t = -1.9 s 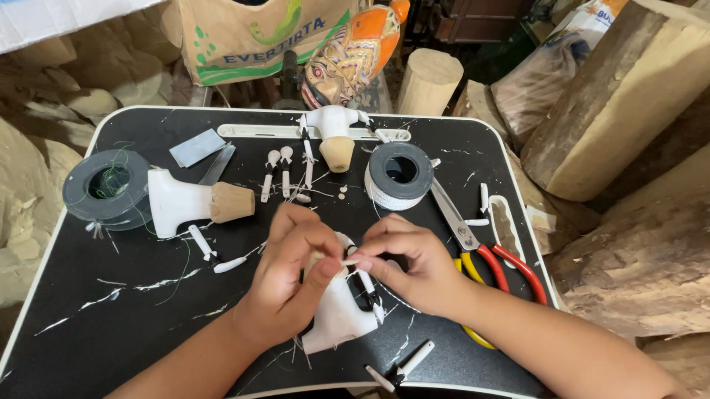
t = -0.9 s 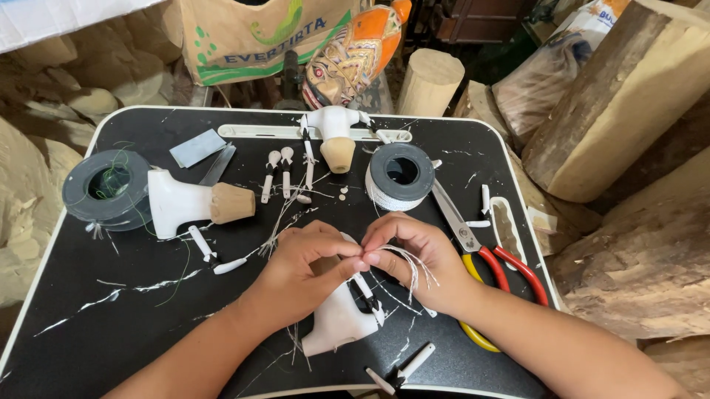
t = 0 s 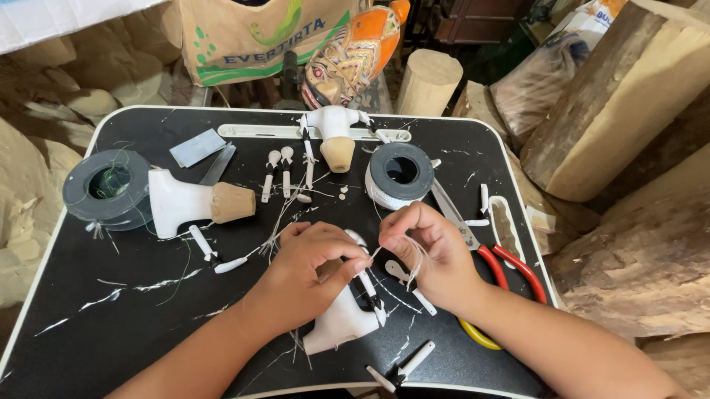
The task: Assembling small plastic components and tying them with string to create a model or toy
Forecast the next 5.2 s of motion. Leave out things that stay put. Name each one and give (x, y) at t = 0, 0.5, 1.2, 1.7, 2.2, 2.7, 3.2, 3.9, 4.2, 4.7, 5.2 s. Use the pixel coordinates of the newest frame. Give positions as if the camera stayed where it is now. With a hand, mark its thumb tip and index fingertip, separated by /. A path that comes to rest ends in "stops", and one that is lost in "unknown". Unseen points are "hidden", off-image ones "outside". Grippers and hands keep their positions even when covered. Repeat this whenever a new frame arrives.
white puppet torso with wooden base and jointed arm: (337, 310) (337, 311) (338, 322) (352, 323) (355, 289) (353, 290) (352, 287) (351, 292) (351, 295) (349, 296) (345, 297)
bunch of white strings: (404, 246) (404, 251) (416, 260) (420, 276) (398, 234) (371, 241) (377, 244) (376, 255) (374, 255) (374, 244) (367, 250)
left hand: (365, 265)/(368, 270) (364, 264)/(367, 268) (357, 254)/(369, 222) (368, 277)/(377, 221) (357, 258)/(323, 250) (352, 258)/(318, 248) (344, 245)/(347, 223) (350, 248)/(359, 219) (353, 252)/(357, 211) (345, 248)/(342, 215) (344, 231)/(280, 176)
right hand: (387, 240)/(392, 243) (387, 246)/(391, 248) (387, 255)/(392, 254) (396, 267)/(395, 265) (412, 218)/(419, 194) (383, 248)/(373, 237) (378, 245)/(374, 245) (374, 257)/(372, 258) (372, 256)/(368, 255) (379, 245)/(373, 246) (378, 250)/(373, 251)

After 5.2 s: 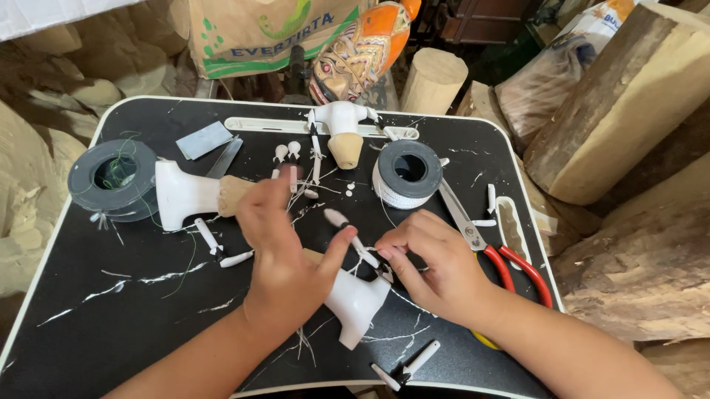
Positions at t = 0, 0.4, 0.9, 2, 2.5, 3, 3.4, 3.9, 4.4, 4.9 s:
white puppet torso with wooden base and jointed arm: (351, 297) (354, 302) (349, 300) (343, 284) stops
scissors with red and yellow handles: (480, 248) (480, 248) (480, 248) (480, 248) (479, 257) (479, 259) (518, 242) (494, 230) (444, 244) (394, 229)
bunch of white strings: (375, 249) (383, 238) (373, 237) (377, 210) (385, 190) (367, 179) (363, 175) (348, 177) (350, 176) (355, 153)
left hand: (351, 230)/(288, 173) (366, 253)/(370, 254) (361, 240)/(365, 235) (358, 228)/(364, 227) (373, 229)/(372, 235) (358, 214)/(351, 215) (361, 204)/(352, 208) (335, 193)/(333, 202) (331, 184)/(330, 196) (324, 184)/(335, 193)
right hand: (387, 250)/(381, 251) (392, 241)/(387, 221) (425, 238)/(430, 232) (472, 282)/(474, 243) (480, 291)/(487, 260) (490, 296)/(482, 257) (498, 268)/(500, 254) (468, 280)/(505, 212) (432, 304)/(458, 226) (387, 284)/(411, 208)

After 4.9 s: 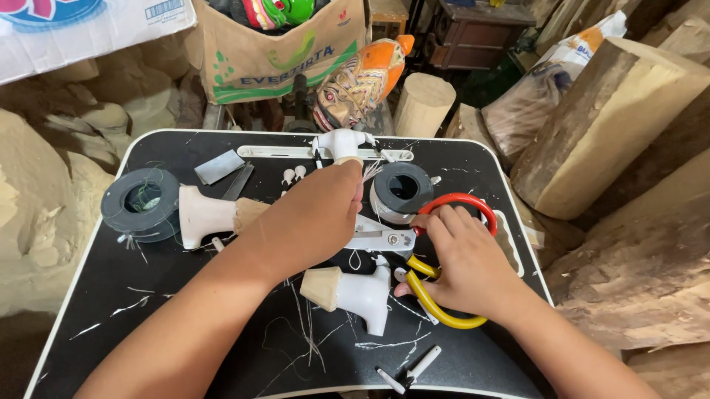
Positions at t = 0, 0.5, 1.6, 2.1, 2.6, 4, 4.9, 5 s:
scissors with red and yellow handles: (406, 241) (411, 239) (404, 240) (404, 240) (472, 201) (446, 258) (442, 239) (434, 241)
bunch of white strings: (367, 175) (368, 174) (373, 179) (377, 179) (364, 201) hidden hidden hidden
left hand: (340, 202)/(349, 210) (341, 199)/(349, 207) (348, 211)/(352, 213) (357, 204)/(354, 211) (376, 217)/(357, 181) (347, 237)/(347, 243) (335, 224)/(332, 226) (333, 224)/(332, 226)
right hand: (394, 292)/(414, 223) (396, 289)/(417, 221) (393, 288)/(417, 226) (410, 277)/(415, 227) (460, 210)/(466, 195) (449, 283)/(427, 255) (435, 268)/(447, 225) (435, 263)/(440, 228)

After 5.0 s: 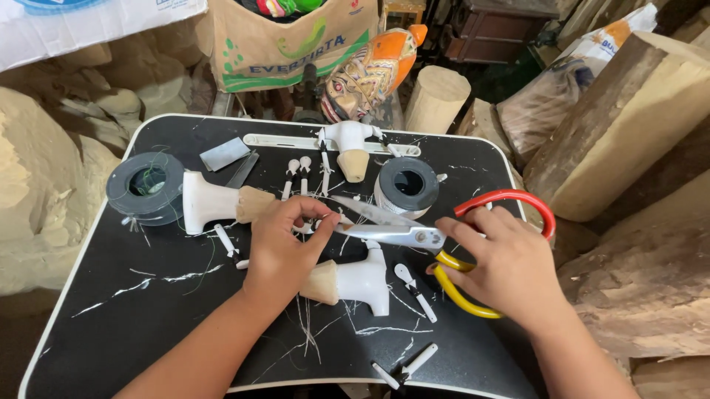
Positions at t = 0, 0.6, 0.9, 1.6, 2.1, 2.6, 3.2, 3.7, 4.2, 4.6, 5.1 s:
scissors with red and yellow handles: (434, 238) (409, 244) (403, 243) (437, 240) (411, 246) (408, 243) (433, 210) (437, 226) (438, 239) (431, 242) (421, 246)
left hand: (333, 217)/(332, 219) (336, 221)/(333, 222) (337, 222)/(337, 223) (331, 206)/(321, 203) (337, 215)/(333, 213) (335, 217)/(329, 202) (322, 235)/(327, 223) (328, 218)/(334, 213) (327, 213)/(328, 219) (334, 221)/(337, 219) (340, 228)/(343, 226)
right hand: (436, 261)/(442, 225) (402, 264)/(419, 229) (408, 267)/(410, 230) (447, 272)/(440, 227) (416, 271)/(414, 230) (413, 267)/(412, 226) (421, 234)/(436, 202) (424, 252)/(433, 211) (437, 280)/(435, 231) (429, 277)/(426, 235) (421, 274)/(418, 233)

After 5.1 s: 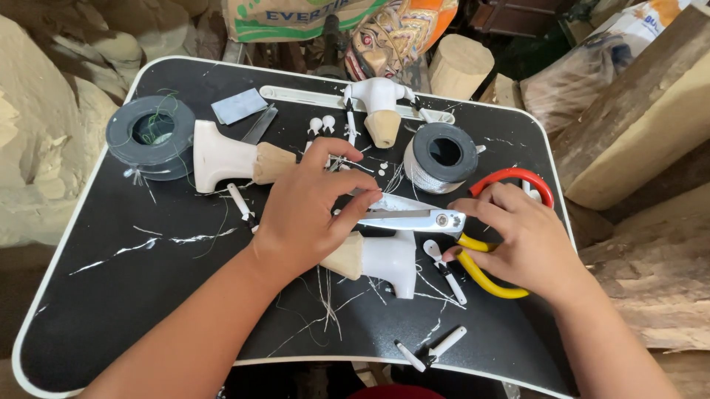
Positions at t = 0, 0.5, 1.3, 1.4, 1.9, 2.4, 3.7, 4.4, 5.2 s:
scissors with red and yellow handles: (455, 222) (445, 221) (441, 220) (442, 220) (439, 221) (442, 222) (464, 202) (537, 190) (517, 210)
left hand: (373, 194)/(374, 194) (375, 197)/(376, 203) (375, 195)/(375, 202) (375, 196)/(375, 203) (374, 192)/(374, 206) (373, 194)/(374, 211) (306, 149)/(323, 147) (320, 191)/(346, 158) (379, 214)/(399, 213)
right hand: (452, 252)/(453, 208) (437, 253)/(444, 205) (429, 252)/(440, 205) (430, 252)/(439, 203) (431, 251)/(437, 204) (429, 252)/(439, 205) (456, 239)/(481, 179) (512, 191)/(546, 179) (501, 236)/(532, 230)

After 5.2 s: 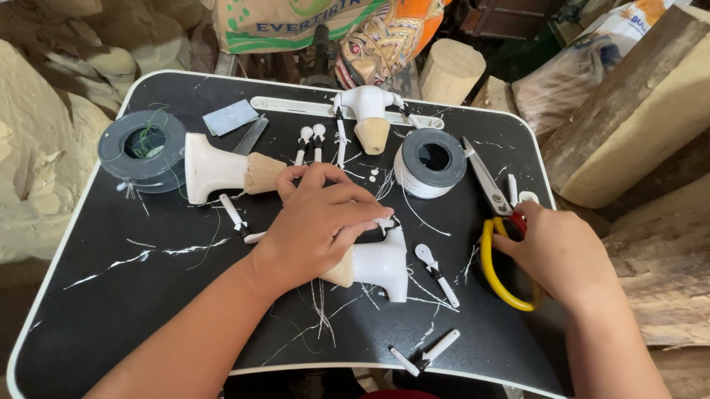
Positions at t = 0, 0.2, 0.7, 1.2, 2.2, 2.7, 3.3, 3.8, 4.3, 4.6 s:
white puppet torso with wooden base and jointed arm: (365, 264) (365, 264) (365, 264) (365, 264) (365, 264) (367, 261) (373, 258) (380, 242) (382, 221) (405, 189)
white jointed puppet arm with black ties: (513, 197) (513, 197) (513, 197) (513, 197) (451, 222) (445, 231) (445, 231) (445, 231) hidden hidden
white jointed puppet arm with black ties: (423, 360) (423, 360) (423, 360) (423, 360) (423, 360) (417, 328) hidden hidden hidden hidden
white puppet arm with paddle-shaped hand: (436, 275) (436, 275) (436, 275) (436, 275) (436, 275) (421, 266) hidden hidden (448, 255) (448, 255)
left hand: (370, 220)/(389, 219) (375, 223)/(392, 218) (374, 222)/(390, 221) (374, 221)/(388, 222) (373, 215)/(381, 206) (350, 196)/(362, 193) (341, 188)/(381, 192) (362, 189)/(356, 186) (340, 189)/(343, 170) (372, 228)/(373, 186)
right hand: (493, 238)/(524, 231) (494, 248)/(522, 240) (486, 245)/(515, 239) (486, 250)/(519, 241) (438, 235)/(478, 161) (430, 334)/(426, 324) (390, 309)/(407, 196) (403, 248)/(401, 192) (405, 229)/(408, 195) (423, 201)/(419, 168)

